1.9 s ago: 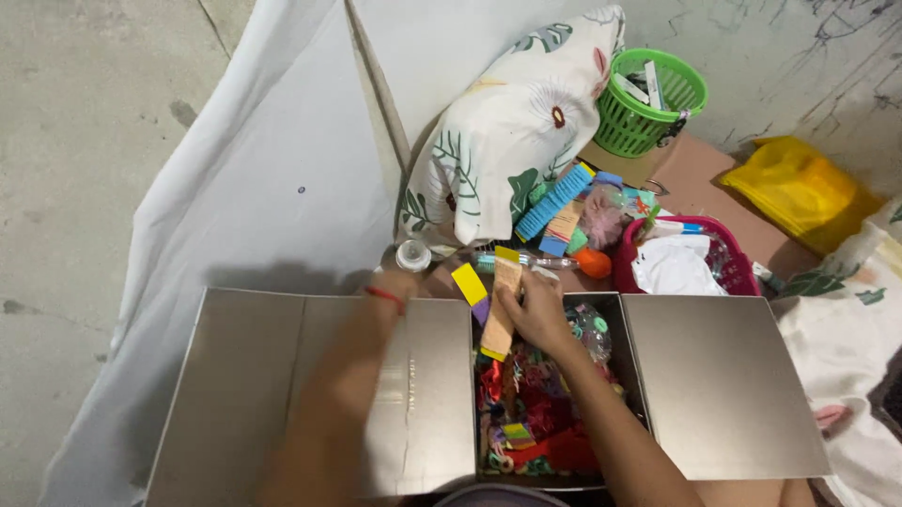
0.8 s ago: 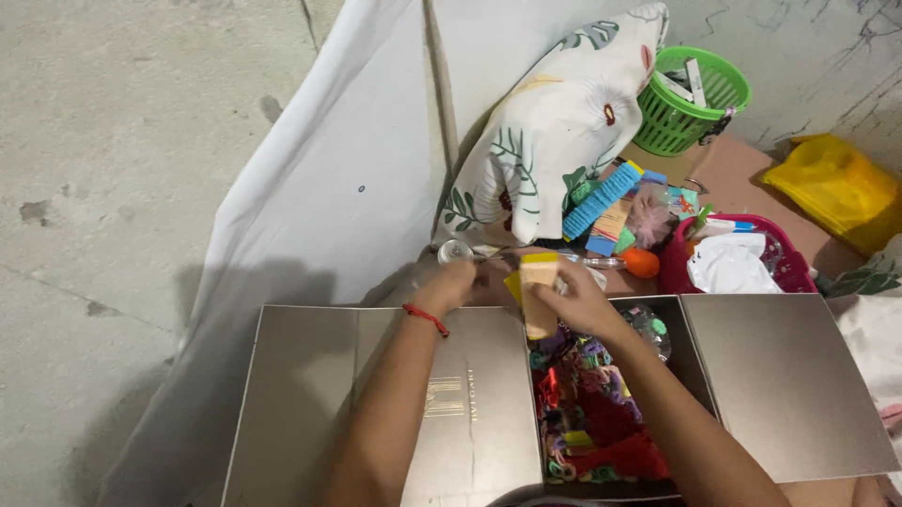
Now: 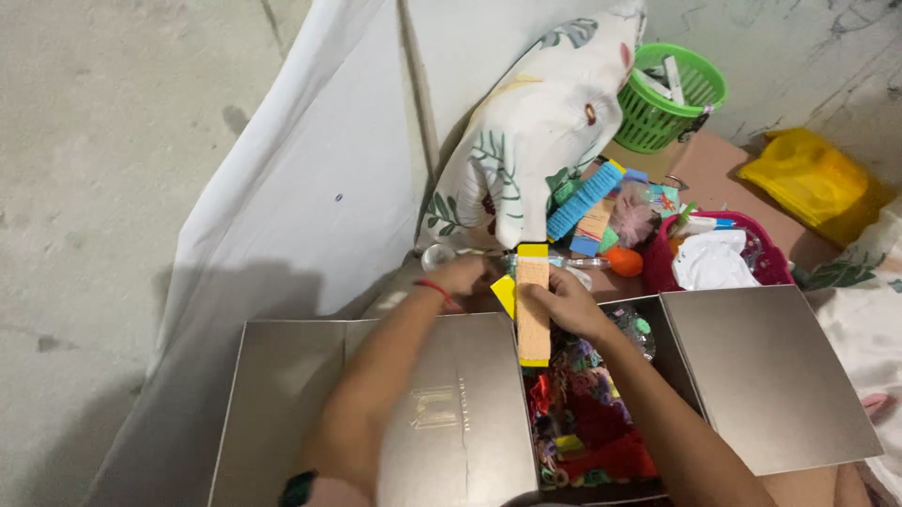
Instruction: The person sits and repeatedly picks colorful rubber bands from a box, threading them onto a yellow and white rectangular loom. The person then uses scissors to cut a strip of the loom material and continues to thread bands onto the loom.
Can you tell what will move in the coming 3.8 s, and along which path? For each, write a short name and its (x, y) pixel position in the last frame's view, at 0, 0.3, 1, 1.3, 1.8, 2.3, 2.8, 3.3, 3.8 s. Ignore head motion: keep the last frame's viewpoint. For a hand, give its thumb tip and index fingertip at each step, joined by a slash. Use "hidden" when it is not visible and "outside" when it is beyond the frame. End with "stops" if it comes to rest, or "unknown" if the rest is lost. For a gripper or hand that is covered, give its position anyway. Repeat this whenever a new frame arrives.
yellow card wrapped in peach bands: (533, 304) (529, 303) (601, 290) (609, 288) (561, 273) (551, 268) stops
small peach hair band: hidden hidden hidden hidden hidden hidden hidden (585, 343) (600, 330)
left hand: (489, 289)/(495, 280) (450, 313)/(454, 309) (477, 241)/(482, 239) (564, 272)/(556, 249) (553, 295)/(549, 264) (546, 291)/(540, 255) stops
right hand: (527, 288)/(520, 279) (520, 285)/(514, 279) (602, 276)/(594, 269) (613, 274)/(604, 268) (615, 300)/(608, 293) (561, 416)/(564, 410) (564, 453)/(563, 443) (586, 353)/(584, 350) (603, 330)/(585, 324)

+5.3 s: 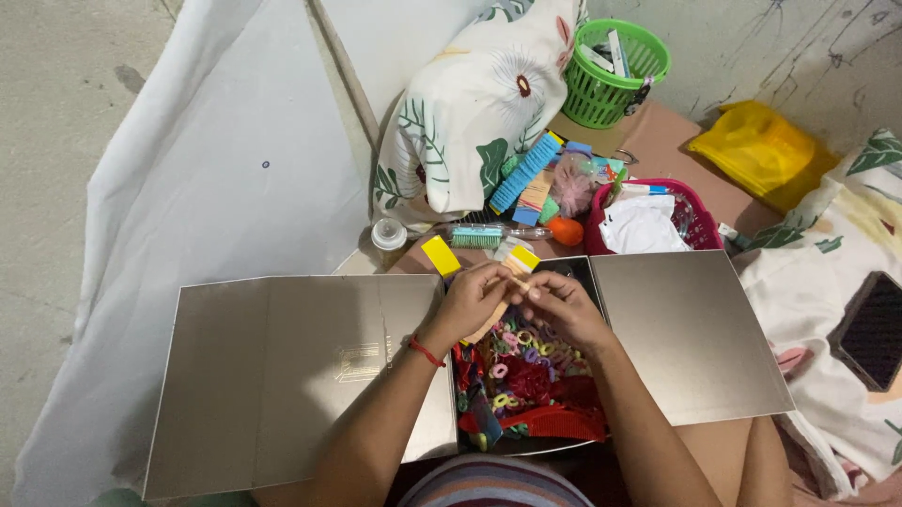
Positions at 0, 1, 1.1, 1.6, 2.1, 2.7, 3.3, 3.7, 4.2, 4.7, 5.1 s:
yellow card wrapped in peach bands: (498, 296) (507, 301) (509, 301) (510, 305) (490, 287) (470, 254) (429, 247) (439, 253) (464, 245) (513, 199) (531, 191)
yellow card wrapped in purple bands: (450, 269) (450, 269) (450, 269) (450, 269) (450, 269) (450, 269) (450, 269) (469, 284) (517, 236) (576, 193) (565, 177)
small peach hair band: (520, 283) (541, 273) hidden hidden hidden hidden hidden hidden hidden hidden hidden
left hand: (509, 283)/(512, 279) (522, 304)/(523, 274) (522, 306)/(524, 275) (524, 305)/(520, 273) (499, 273)/(487, 254) (476, 259)/(465, 225) (427, 241)/(418, 218) (438, 247)/(431, 222) (466, 255)/(454, 209) (508, 222)/(514, 196) (518, 212)/(527, 179)
right hand: (533, 293)/(524, 290) (544, 284)/(540, 265) (543, 284)/(539, 273) (530, 287)/(528, 281) (533, 282)/(528, 274) (587, 265)/(580, 252) (532, 276)/(529, 266) (458, 272)/(460, 242) (520, 230)/(518, 217) (570, 193)/(576, 186) (557, 190)/(555, 175)

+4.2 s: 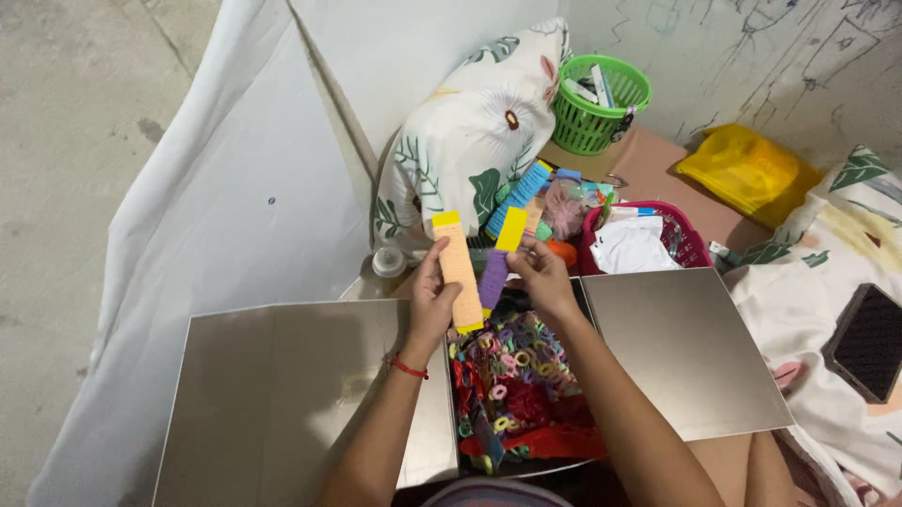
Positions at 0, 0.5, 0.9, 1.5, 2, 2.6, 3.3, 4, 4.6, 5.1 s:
yellow card wrapped in peach bands: (458, 272) (506, 224) (524, 215) (495, 213) stops
yellow card wrapped in purple bands: (499, 262) (560, 217) (551, 203) (519, 232) stops
yellow and white cardboard sheet: (581, 163) (581, 163) (581, 163) (581, 163) (581, 163) (581, 163) (570, 152) (571, 144) (558, 181) (529, 236)
metal scissors: (609, 179) (609, 179) (609, 179) (609, 179) (609, 179) (609, 179) (616, 165) (588, 152) (557, 223) (529, 280)
left hand: (461, 282)/(448, 238) (502, 248)/(506, 223) (511, 238)/(519, 206) (543, 211)/(545, 197) (559, 221)/(561, 206) (562, 223)/(557, 213) (560, 222)/(555, 212) (538, 231)/(540, 217) (512, 296)/(525, 285) (470, 255)/(466, 231)
right hand: (512, 256)/(511, 243) (561, 218)/(566, 210) (549, 215)/(546, 201) (592, 198)/(593, 192) (580, 205)/(585, 176) (573, 206)/(574, 173) (584, 189)/(578, 169) (613, 188)/(609, 179) (557, 245)/(548, 242) (531, 298)/(523, 292)

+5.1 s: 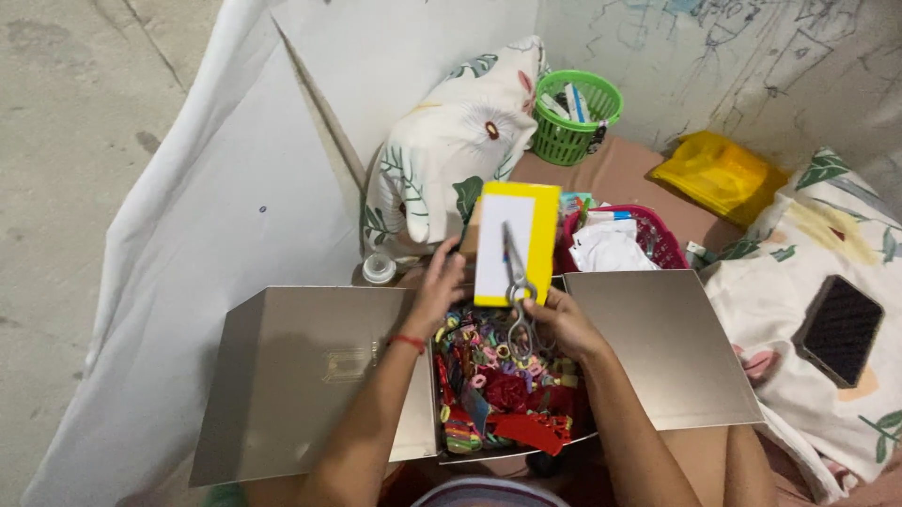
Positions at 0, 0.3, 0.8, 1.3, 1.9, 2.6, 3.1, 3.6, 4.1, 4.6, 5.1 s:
yellow and white cardboard sheet: (516, 245) (475, 253) (480, 254) (491, 245) (403, 193) (441, 207) (444, 209) (445, 209) (444, 208) (443, 207) (449, 203)
metal scissors: (517, 289) (495, 314) (482, 311) (487, 309) (503, 320) (499, 320) (499, 320) (498, 320) (497, 319) (498, 314) (504, 307)
left hand: (462, 263)/(457, 238) (469, 290)/(467, 264) (480, 295)/(473, 275) (488, 289)/(480, 267) (434, 256)/(410, 223) (455, 274)/(439, 231) (458, 273)/(442, 230) (462, 273)/(443, 229) (464, 273)/(445, 229) (464, 272)/(444, 228) (463, 263)/(442, 218)
right hand: (524, 302)/(515, 297) (500, 338)/(501, 296) (507, 321)/(504, 319) (505, 342)/(493, 337) (498, 359)/(493, 337) (493, 357)/(488, 334) (503, 362)/(485, 330) (500, 361)/(485, 330) (494, 356)/(488, 331) (490, 355)/(492, 339) (492, 353)/(499, 345)

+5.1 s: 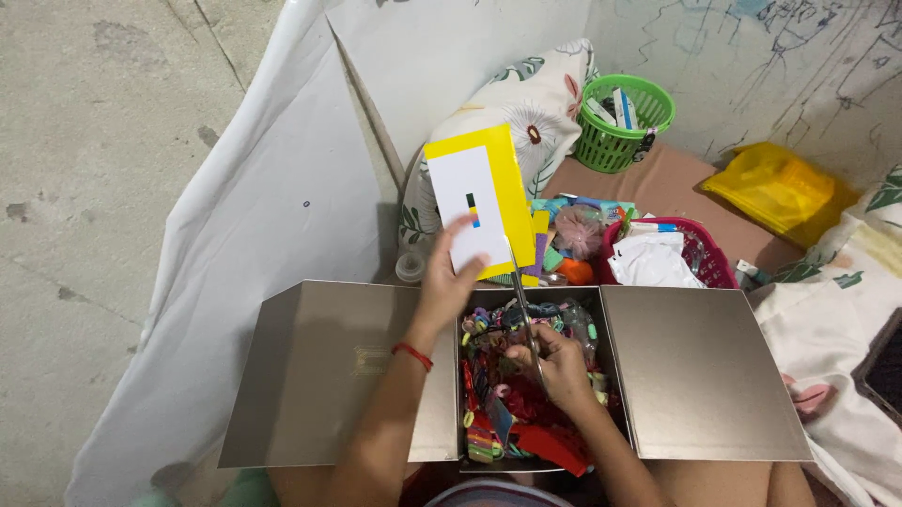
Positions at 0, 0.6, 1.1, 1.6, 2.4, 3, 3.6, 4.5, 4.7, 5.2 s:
yellow and white cardboard sheet: (479, 200) (506, 225) (506, 226) (501, 228) (512, 252) (511, 255) (506, 257) (518, 269) (524, 269) (520, 275)
metal scissors: (524, 308) (537, 311) (537, 307) (538, 308) (541, 314) (541, 314) (539, 313) (549, 308) stops
left hand: (487, 258)/(470, 213) (505, 256)/(494, 203) (506, 256)/(493, 205) (507, 256)/(492, 207) (511, 281)/(501, 233) (510, 283)/(498, 234) (509, 283)/(496, 234) (518, 294)/(504, 232) stops
right hand: (508, 351)/(516, 346) (521, 340)/(520, 331) (516, 338)/(523, 338) (516, 342)/(527, 342) (523, 335)/(524, 321) (519, 335)/(522, 322) (514, 338)/(519, 325) (518, 346)/(523, 318) (533, 332)/(528, 316) (533, 338)/(526, 318)

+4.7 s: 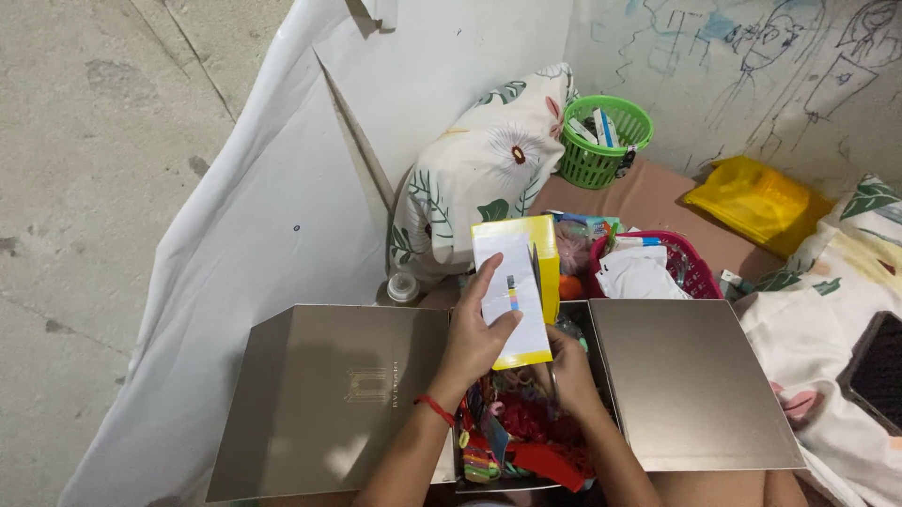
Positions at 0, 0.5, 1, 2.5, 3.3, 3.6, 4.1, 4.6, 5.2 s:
yellow and white cardboard sheet: (514, 290) (511, 296) (508, 298) (497, 262) (459, 214) (463, 219) stops
metal scissors: (545, 325) (541, 330) (540, 333) (559, 315) (506, 358) (506, 353) stops
left hand: (517, 315)/(499, 256) (515, 319)/(499, 260) (513, 320)/(494, 262) (498, 296)/(481, 237) (470, 288)/(458, 244) (473, 292)/(463, 246) stops
right hand: (527, 352)/(520, 336) (527, 358)/(519, 338) (524, 359)/(522, 342) (556, 323)/(536, 348) (494, 389)/(500, 371) (492, 383)/(498, 370) (493, 385)/(501, 369) (490, 385)/(504, 375) (490, 388)/(508, 382)

